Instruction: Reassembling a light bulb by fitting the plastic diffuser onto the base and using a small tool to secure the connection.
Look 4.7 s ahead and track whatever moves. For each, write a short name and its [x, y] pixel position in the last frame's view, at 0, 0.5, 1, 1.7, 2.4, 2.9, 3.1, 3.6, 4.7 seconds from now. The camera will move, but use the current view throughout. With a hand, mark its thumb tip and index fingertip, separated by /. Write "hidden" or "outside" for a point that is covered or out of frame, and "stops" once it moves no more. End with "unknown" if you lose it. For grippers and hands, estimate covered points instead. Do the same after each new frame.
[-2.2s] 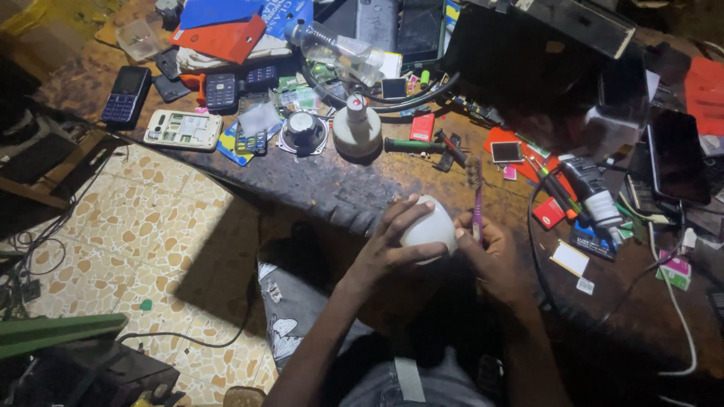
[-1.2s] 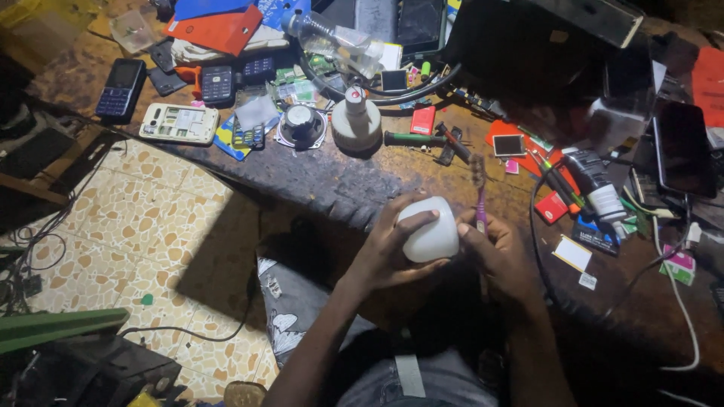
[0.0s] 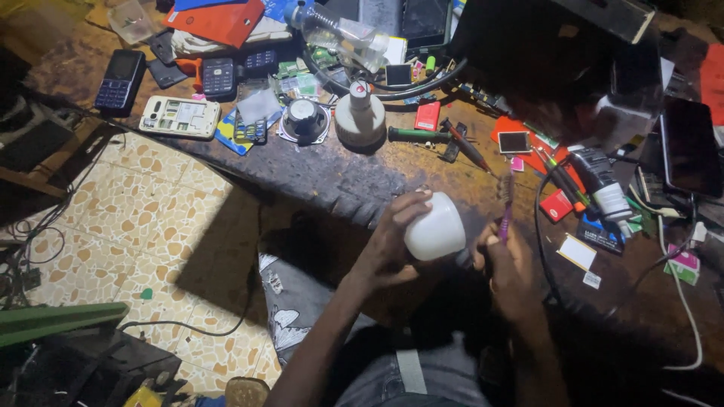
purple toothbrush: [505, 222] [476, 266] [477, 275] [483, 210] [479, 213] [482, 209] [474, 206] [479, 215] [474, 216]
left hand: [433, 274]/[429, 209] [428, 260]/[429, 210] [416, 266]/[431, 215] [422, 281]/[438, 220] [432, 273]/[440, 220] [428, 267]/[437, 213] [427, 269]/[436, 213] [428, 273]/[437, 212] [432, 263]/[439, 213]
right hand: [484, 236]/[475, 246] [476, 285]/[478, 298] [475, 296]/[483, 306] [457, 228]/[460, 230] [456, 236]/[457, 232] [460, 224]/[454, 222] [458, 215]/[452, 216] [456, 232]/[461, 235] [460, 231]/[450, 239]

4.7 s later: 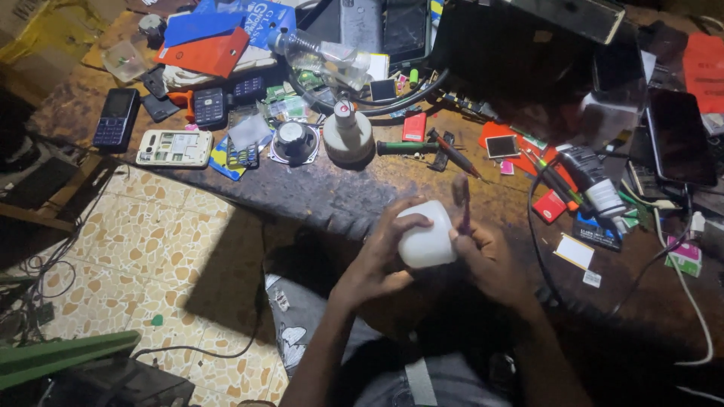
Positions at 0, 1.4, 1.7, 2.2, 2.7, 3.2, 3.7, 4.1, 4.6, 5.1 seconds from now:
purple toothbrush: [466, 222] [465, 223] [464, 222] [469, 224] [464, 223] [467, 225] [467, 227] [511, 237] [471, 247] [537, 248]
right hand: [453, 238]/[444, 246] [454, 233]/[444, 241] [445, 227]/[442, 241] [443, 247]/[452, 253] [446, 234]/[439, 243] [447, 245]/[443, 247] [448, 246]/[442, 240] [499, 249]/[487, 258] [473, 263]/[473, 270] [534, 268]/[521, 273]

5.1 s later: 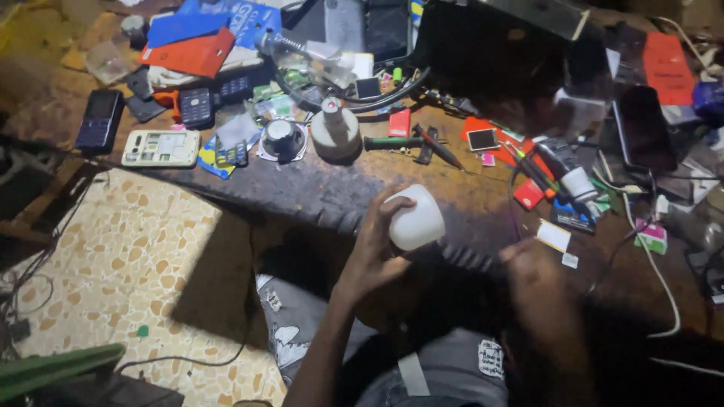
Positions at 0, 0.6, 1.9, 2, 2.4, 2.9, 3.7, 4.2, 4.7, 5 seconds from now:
white plastic bulb diffuser: [415, 217] [419, 220] [414, 220] [414, 220] [418, 221] [415, 225] [399, 212] stops
purple toothbrush: [517, 235] hidden [447, 218] [448, 214] [455, 207] [452, 211] [457, 214] [435, 187] stops
left hand: [418, 251]/[412, 206] [422, 251]/[415, 206] [424, 252]/[414, 200] [421, 255]/[414, 202] [420, 255]/[418, 204] [431, 258]/[416, 208] [412, 240]/[404, 198] [415, 241]/[405, 196] stops
right hand: [515, 254]/[503, 260] [623, 131]/[659, 140] [414, 225]/[416, 219] [427, 222]/[420, 227] [435, 216]/[433, 229] [434, 215]/[433, 235] [429, 225]/[436, 211] [417, 208]/[423, 204] [415, 205]/[418, 201] [412, 209]/[418, 200]

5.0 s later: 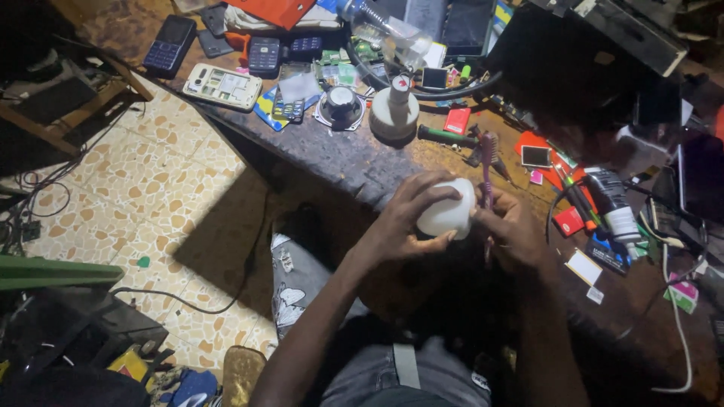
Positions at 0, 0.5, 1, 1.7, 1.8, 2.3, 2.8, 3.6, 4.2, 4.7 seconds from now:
right hand: [461, 206]/[467, 200] [460, 220]/[471, 200] [463, 206]/[462, 203] [457, 220]/[464, 202] [457, 221]/[462, 204] [463, 206]/[463, 201] [463, 214]/[467, 206] [466, 209]/[464, 202] [463, 220]/[466, 201] [464, 204]/[461, 200]

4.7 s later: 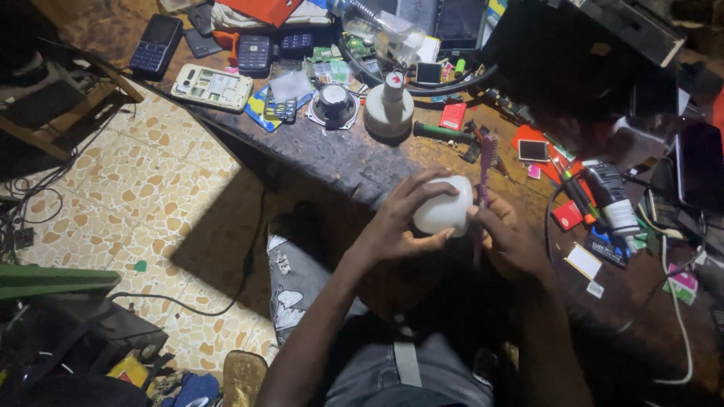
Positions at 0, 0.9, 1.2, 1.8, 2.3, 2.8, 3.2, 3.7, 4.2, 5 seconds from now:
purple toothbrush: [482, 191] [484, 196] [488, 198] [482, 196] [520, 204] [486, 193] [512, 195] [494, 196] stops
left hand: [452, 240]/[457, 193] [451, 242]/[457, 196] [451, 242]/[457, 194] [452, 242]/[458, 196] [451, 239]/[455, 191] [452, 240]/[456, 190] [438, 255]/[450, 204] [442, 240]/[457, 210] [444, 242]/[460, 222] [441, 239]/[456, 219]
right hand: [461, 203]/[458, 199] [458, 224]/[460, 204] [465, 218]/[464, 198] [458, 223]/[460, 204] [501, 215]/[500, 223] [465, 202]/[462, 201] [487, 209]/[484, 207] [471, 203]/[468, 201] [466, 204]/[467, 204] [470, 215]/[469, 207]

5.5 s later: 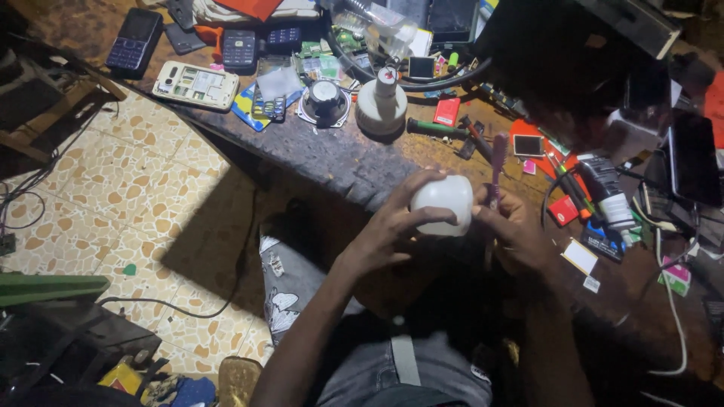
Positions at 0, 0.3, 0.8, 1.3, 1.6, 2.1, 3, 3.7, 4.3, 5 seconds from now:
white plastic bulb diffuser: [442, 205] [441, 205] [443, 204] [447, 196] [451, 192] [429, 145] stops
purple toothbrush: [494, 192] [489, 198] [493, 190] [461, 279] [476, 261] [500, 232] [499, 238] [486, 251] [492, 254] [516, 290]
left hand: [438, 243]/[454, 217] [434, 247]/[452, 213] [413, 266]/[452, 206] [456, 229]/[457, 186] [460, 221]/[456, 177] [455, 228]/[459, 217] [462, 255]/[460, 245] [466, 277]/[463, 269] [461, 281]/[465, 276] [480, 326]/[473, 320]
right hand: [460, 207]/[464, 202] [461, 221]/[463, 212] [472, 201]/[468, 199] [446, 280]/[454, 303] [605, 243]/[602, 257] [469, 238]/[477, 243] [459, 238]/[466, 252] [453, 257]/[462, 267] [456, 258]/[463, 267] [482, 295]/[489, 305]

